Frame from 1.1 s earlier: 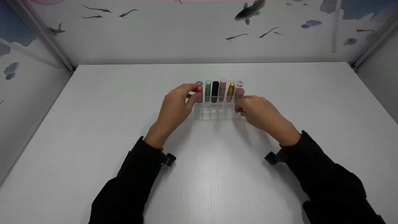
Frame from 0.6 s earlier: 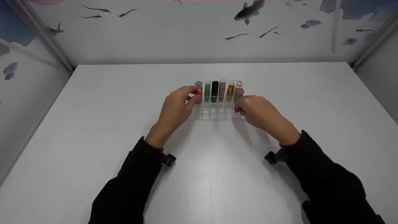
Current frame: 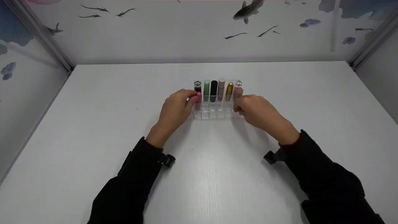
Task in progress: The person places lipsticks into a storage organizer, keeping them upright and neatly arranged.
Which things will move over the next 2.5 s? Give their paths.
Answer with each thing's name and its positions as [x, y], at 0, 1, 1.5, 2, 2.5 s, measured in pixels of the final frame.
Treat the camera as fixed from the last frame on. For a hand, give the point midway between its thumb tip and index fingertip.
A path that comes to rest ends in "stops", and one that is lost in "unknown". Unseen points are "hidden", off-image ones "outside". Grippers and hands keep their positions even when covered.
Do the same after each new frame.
left hand: [201, 98] [200, 99] [200, 100] [195, 94] [181, 85]
right hand: [240, 113] [241, 113] [239, 115] [251, 97] [277, 79]

